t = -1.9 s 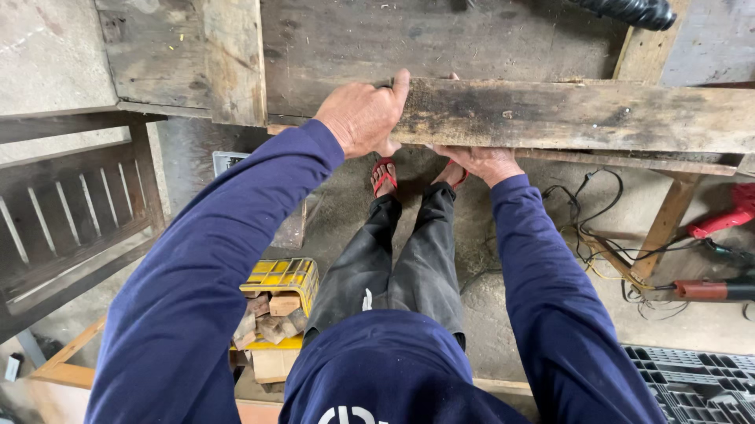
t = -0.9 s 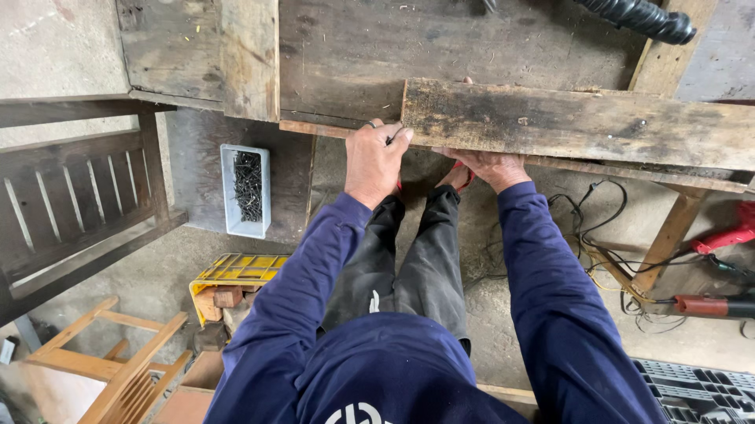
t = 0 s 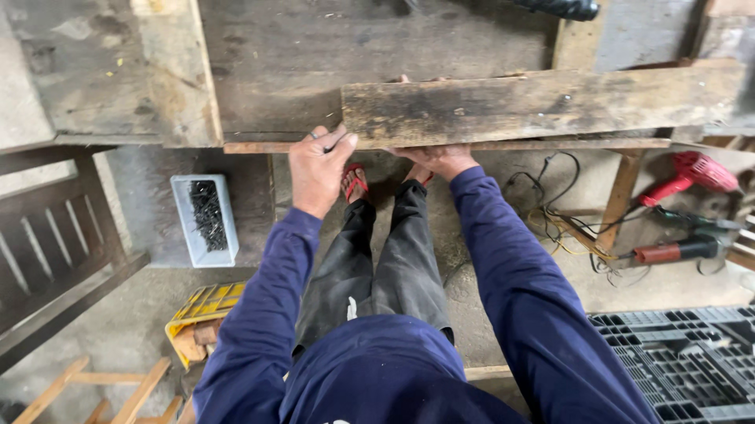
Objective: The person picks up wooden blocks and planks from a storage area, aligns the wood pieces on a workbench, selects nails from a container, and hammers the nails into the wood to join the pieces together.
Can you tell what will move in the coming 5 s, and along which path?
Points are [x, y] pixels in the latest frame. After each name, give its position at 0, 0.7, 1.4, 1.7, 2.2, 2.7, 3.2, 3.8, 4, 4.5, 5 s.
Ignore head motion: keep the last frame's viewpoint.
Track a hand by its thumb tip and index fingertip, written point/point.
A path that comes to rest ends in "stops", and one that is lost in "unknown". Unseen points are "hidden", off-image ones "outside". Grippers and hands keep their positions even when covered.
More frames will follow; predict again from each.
claw hammer with black grip: [537, 4] [537, 4] [537, 4] [537, 4] outside [474, 215] [434, 236] [454, 209] [452, 198] [429, 211] [441, 216]
bunch of dark nails: [329, 148] [327, 149] [322, 147] [309, 186] [354, 161] [361, 161] [347, 161] [370, 114] [377, 117] [370, 126] [331, 125]
left hand: [352, 137]/[342, 128] [354, 141]/[343, 130] [348, 141]/[332, 119] [283, 166]/[300, 154] [347, 140]/[347, 132] [351, 145]/[348, 148] [349, 128]/[362, 135] [385, 107]/[380, 96] [387, 108]/[385, 96] [387, 111]/[383, 101] [353, 118]/[340, 114]
right hand: [395, 152]/[403, 113] [457, 101]/[409, 98] [409, 162]/[392, 131] [469, 186]/[456, 162] outside [471, 254]/[473, 245] [433, 249]/[438, 249] [450, 238]/[451, 244] [455, 233]/[457, 236] [448, 239]/[453, 240] [455, 242]/[457, 250]

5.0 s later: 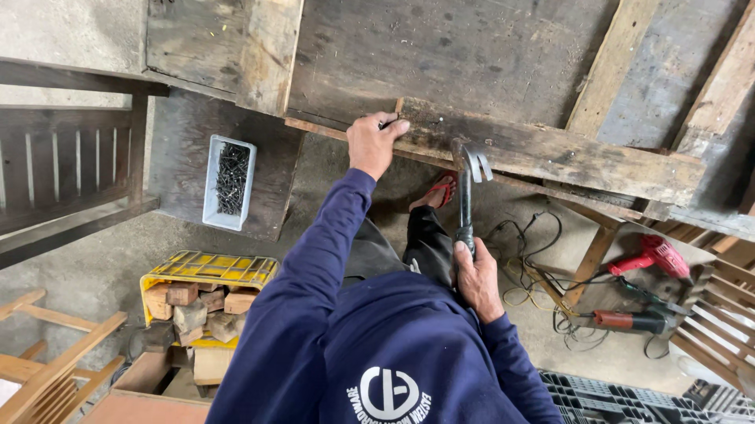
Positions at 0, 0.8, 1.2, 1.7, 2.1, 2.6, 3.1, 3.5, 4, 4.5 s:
claw hammer with black grip: [465, 208] [478, 241] [452, 218] [460, 235] [558, 226] [624, 274] [626, 288] [549, 224] [473, 202] [462, 201]
bunch of dark nails: [386, 124] [385, 131] [386, 128] [383, 121] hidden hidden hidden hidden [362, 126] [376, 140]
left hand: [406, 123]/[394, 118] [403, 125]/[394, 111] [405, 124]/[397, 111] [402, 113]/[395, 102] [389, 83]/[384, 79] [388, 88]/[373, 93] [382, 92]/[371, 87] [381, 92]/[372, 87] [350, 108]/[361, 100] [368, 122]/[375, 116]
right hand: [459, 245]/[457, 253] [474, 275]/[471, 287] [453, 213]/[441, 219] [459, 236]/[447, 244] [504, 269]/[492, 249] [518, 263]/[516, 232] [528, 270]/[499, 230] [478, 231]/[482, 220] [462, 229]/[461, 238] [454, 225]/[456, 231]

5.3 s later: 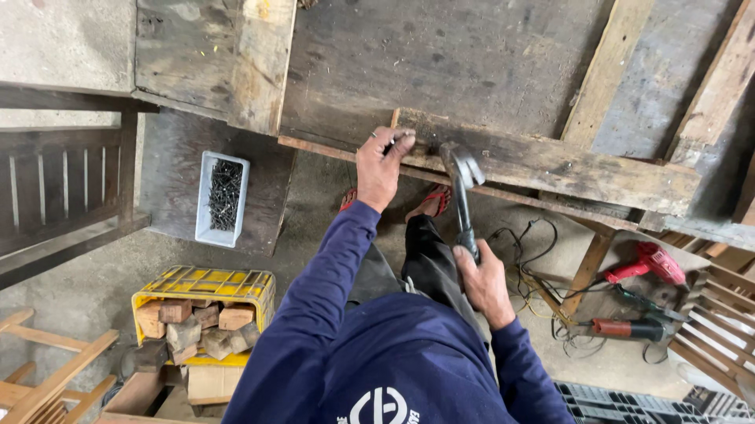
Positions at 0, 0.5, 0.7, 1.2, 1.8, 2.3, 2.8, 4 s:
weathered wooden plank with blocks: [543, 165] [543, 165] [543, 165] [543, 165] [543, 165] [543, 165] [574, 158] outside
claw hammer with black grip: [464, 212] [479, 220] [450, 207] [464, 205] [627, 241] [452, 231] [557, 209] outside
left hand: [413, 142]/[412, 135] [415, 145]/[416, 136] [411, 149]/[410, 139] [369, 117]/[360, 115] [361, 119]/[359, 117] [365, 118]/[357, 119] [556, 141]/[534, 123] outside
right hand: [458, 247]/[461, 253] [460, 261]/[464, 262] [451, 246]/[462, 249] [464, 233]/[475, 237] [560, 316]/[567, 268] [446, 257]/[453, 260] [532, 236]/[523, 242] [468, 23]/[474, 35]

